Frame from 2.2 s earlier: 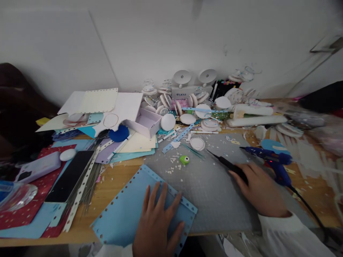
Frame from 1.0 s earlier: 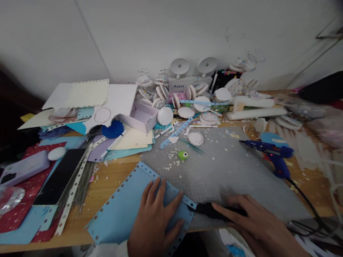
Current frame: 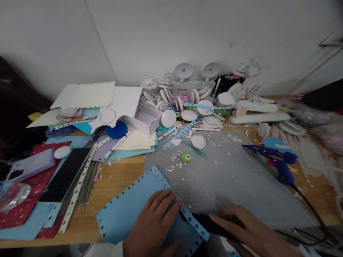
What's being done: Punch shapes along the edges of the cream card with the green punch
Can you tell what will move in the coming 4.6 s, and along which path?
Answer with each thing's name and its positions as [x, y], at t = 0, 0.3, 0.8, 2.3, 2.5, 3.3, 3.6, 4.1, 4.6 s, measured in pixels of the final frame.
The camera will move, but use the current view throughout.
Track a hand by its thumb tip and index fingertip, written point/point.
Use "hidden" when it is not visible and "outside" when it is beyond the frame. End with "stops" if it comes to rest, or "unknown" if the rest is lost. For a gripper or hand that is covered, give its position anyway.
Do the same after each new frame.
blue card sheet with punched edges: [137, 211] [164, 215] [165, 215] [160, 222] stops
long black knife: [219, 228] [221, 223] [217, 216] [207, 224] [205, 219] [199, 204] [198, 203] [201, 204] [198, 206]
blue punched paper strip: [181, 206] [179, 203] [180, 204] [178, 211] [181, 215] stops
left hand: [177, 235]/[182, 199] [174, 229]/[172, 184] [174, 230]/[173, 184] [170, 242]/[173, 189] [171, 243]/[173, 189] [172, 238]/[171, 187] [172, 238]/[171, 187] [170, 236]/[166, 182] [171, 237]/[167, 183]
right hand: [232, 237]/[210, 217] [232, 237]/[214, 214] [229, 226]/[211, 207] [222, 239]/[206, 218] unknown

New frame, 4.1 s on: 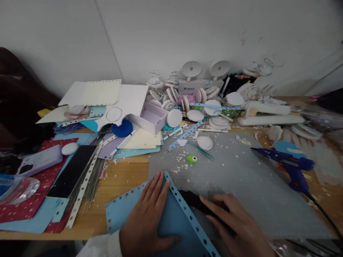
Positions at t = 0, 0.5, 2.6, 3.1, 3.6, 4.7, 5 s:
blue card sheet with punched edges: [166, 223] [167, 224] [167, 240] [178, 239] [192, 238] [190, 211] [188, 200]
long black knife: [208, 207] [205, 209] [258, 182] stops
blue punched paper strip: [190, 215] [189, 216] [180, 227] [108, 148] [107, 151] stops
left hand: [175, 238]/[172, 183] [176, 239]/[173, 184] [167, 211]/[168, 216] [98, 165]/[93, 164] [169, 209]/[164, 221] [184, 194]/[178, 202] [183, 182]/[168, 188]

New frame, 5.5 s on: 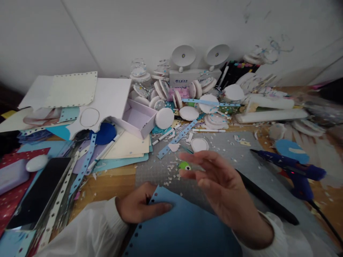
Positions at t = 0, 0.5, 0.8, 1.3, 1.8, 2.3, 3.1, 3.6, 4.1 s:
blue card sheet with punched edges: [181, 230] [176, 230] [176, 225] [174, 226] [175, 236] [176, 234] [177, 235] [175, 232] [174, 238]
green craft punch: [185, 167] [184, 167] [186, 171] [181, 174] [183, 173] [182, 166] [182, 177] [178, 180] [175, 185]
left hand: [172, 208]/[157, 217] [169, 208]/[155, 216] [167, 206]/[163, 215] [164, 206]/[161, 214] [167, 210]/[166, 214] [169, 208]/[165, 214] [169, 204]/[168, 208] [170, 196]/[163, 205] [172, 198]/[161, 206]
right hand: [201, 174]/[197, 155] [186, 172]/[179, 165] [186, 176]/[182, 162] [181, 183]/[178, 168] [179, 180]/[179, 168] [184, 171]/[179, 161] [179, 190]/[176, 170] [176, 193]/[173, 174] [173, 195]/[169, 178]

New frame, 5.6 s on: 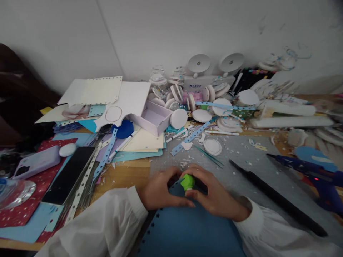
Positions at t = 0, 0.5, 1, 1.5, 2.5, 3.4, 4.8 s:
blue card sheet with punched edges: [189, 228] [187, 230] [186, 230] [187, 225] [188, 220] [189, 222] [187, 224]
green craft punch: [187, 182] [186, 183] [185, 183] [191, 178] [198, 161] hidden [184, 176]
left hand: [194, 207]/[183, 181] [192, 209]/[185, 173] [191, 200]/[185, 178] [188, 194]/[183, 183] [185, 184]/[184, 193] [184, 192]/[195, 171] [185, 180]/[183, 179]
right hand: [185, 190]/[182, 183] [184, 191]/[182, 186] [186, 188]/[183, 185] [188, 184]/[186, 177] [202, 160]/[195, 168] unknown

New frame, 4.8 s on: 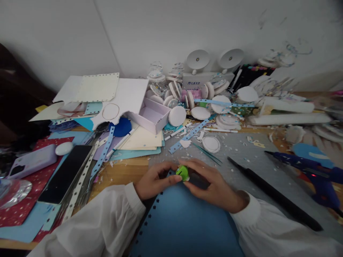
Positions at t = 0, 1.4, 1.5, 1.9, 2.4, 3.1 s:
left hand: [182, 178]/[181, 176] [182, 185]/[180, 171] stops
right hand: [186, 182]/[176, 162] [186, 185]/[182, 170] [186, 186]/[181, 169] [183, 189]/[181, 176] [184, 190]/[182, 175] [182, 189]/[184, 176]

